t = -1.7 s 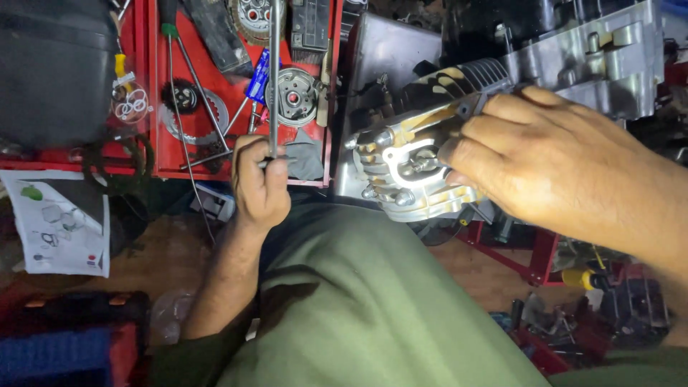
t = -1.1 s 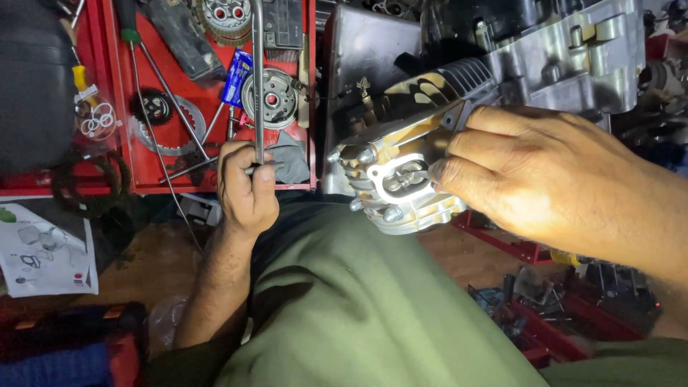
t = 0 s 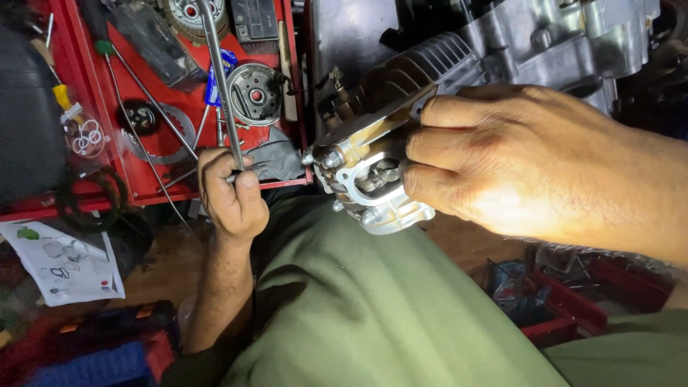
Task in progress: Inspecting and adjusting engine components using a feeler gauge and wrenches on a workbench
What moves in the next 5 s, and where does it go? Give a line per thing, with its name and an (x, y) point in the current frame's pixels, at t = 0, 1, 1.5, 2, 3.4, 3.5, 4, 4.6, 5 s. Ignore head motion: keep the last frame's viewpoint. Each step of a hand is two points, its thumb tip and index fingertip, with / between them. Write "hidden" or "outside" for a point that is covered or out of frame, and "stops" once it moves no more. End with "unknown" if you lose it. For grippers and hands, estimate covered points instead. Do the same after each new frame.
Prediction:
steel offset ring wrench: (221, 84) (562, 144) (512, 161) (557, 256) (506, 214) (495, 214) (543, 260) (519, 252) (538, 214)
small steel valve adjusting key: (231, 178) (352, 195) (346, 199) (335, 185) (347, 196) (344, 191) (345, 187) (346, 184) (351, 184)
left hand: (244, 177)/(244, 161) (350, 190)/(347, 185) (350, 201)/(342, 182) (352, 181)/(362, 174) (363, 215)/(355, 187) (361, 210)/(349, 183) (352, 217)/(346, 171) (357, 214)/(349, 168) (358, 215)/(362, 168)
right hand: (436, 162)/(467, 188) (546, 146)/(584, 112) (532, 176)/(580, 153) (583, 237)/(623, 200) (586, 225)/(583, 203) (576, 244)/(573, 217) (594, 242)/(593, 219) (567, 243)/(553, 219) (650, 202)/(568, 162)

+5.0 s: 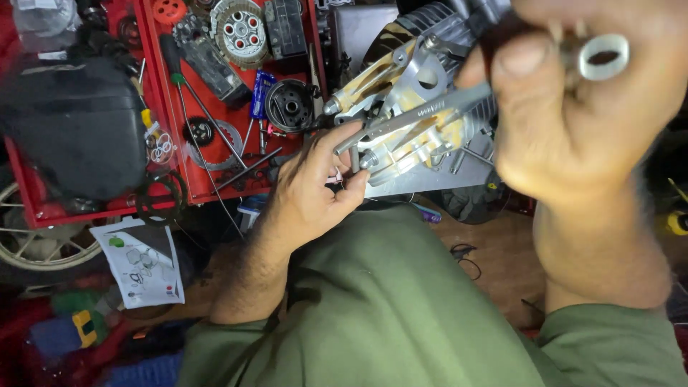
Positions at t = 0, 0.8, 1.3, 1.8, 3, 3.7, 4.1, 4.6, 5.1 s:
steel offset ring wrench: (471, 97) (405, 103) (392, 96) (358, 68) (389, 103) (375, 102) (377, 89) (382, 87) (385, 90)
small steel valve adjusting key: (348, 143) (357, 151) (357, 152) (356, 156) (353, 150) (350, 147) (347, 145) (347, 149) (346, 154)
left hand: (359, 175)/(354, 125) (363, 173)/(362, 130) (361, 170)/(361, 127) (361, 172)/(358, 133) (363, 177)/(360, 133) (353, 160)/(350, 134) (352, 158)/(346, 136) (351, 152)/(356, 140) (356, 146)/(348, 140)
right hand: (527, 35)/(501, 56) (522, 31)/(549, 73) (483, 98)/(520, 60) outside/(499, 33) outside/(513, 37) outside/(400, 31) (392, 27)/(390, 61) (407, 30)/(400, 66) (413, 7)/(407, 41)

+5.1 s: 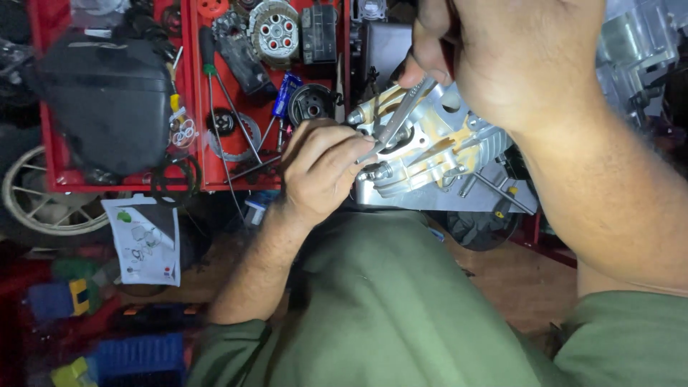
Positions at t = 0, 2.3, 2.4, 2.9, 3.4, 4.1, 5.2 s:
steel offset ring wrench: (415, 99) (417, 72) (421, 69) (324, 63) (312, 63) stops
small steel valve adjusting key: (367, 156) hidden hidden (290, 167) (284, 160) (287, 148) (286, 145)
left hand: (377, 149)/(371, 142) (393, 140)/(375, 132) (373, 140)/(362, 137) (316, 148)/(317, 147) (309, 143)/(309, 152) (313, 130)/(312, 139) (312, 129)/(310, 138)

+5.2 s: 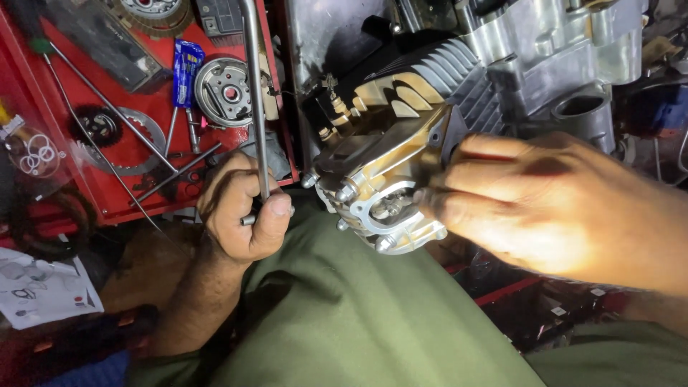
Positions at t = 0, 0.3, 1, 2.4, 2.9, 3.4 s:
steel offset ring wrench: (257, 95) (254, 97) (250, 100) (252, 98) (249, 100) (213, 117)
small steel valve adjusting key: (248, 220) (247, 222) (244, 227) (249, 226) (249, 225) (228, 211)
left hand: (283, 199)/(273, 193) (281, 200)/(271, 195) (278, 204)/(268, 195) (281, 205)/(271, 197) (277, 202)/(271, 197) (243, 191)/(230, 192)
right hand: (438, 221)/(446, 210) (443, 216)/(438, 201) (436, 199)/(454, 202) (431, 195)/(452, 202) (433, 198)/(447, 202) (440, 202)/(429, 188)

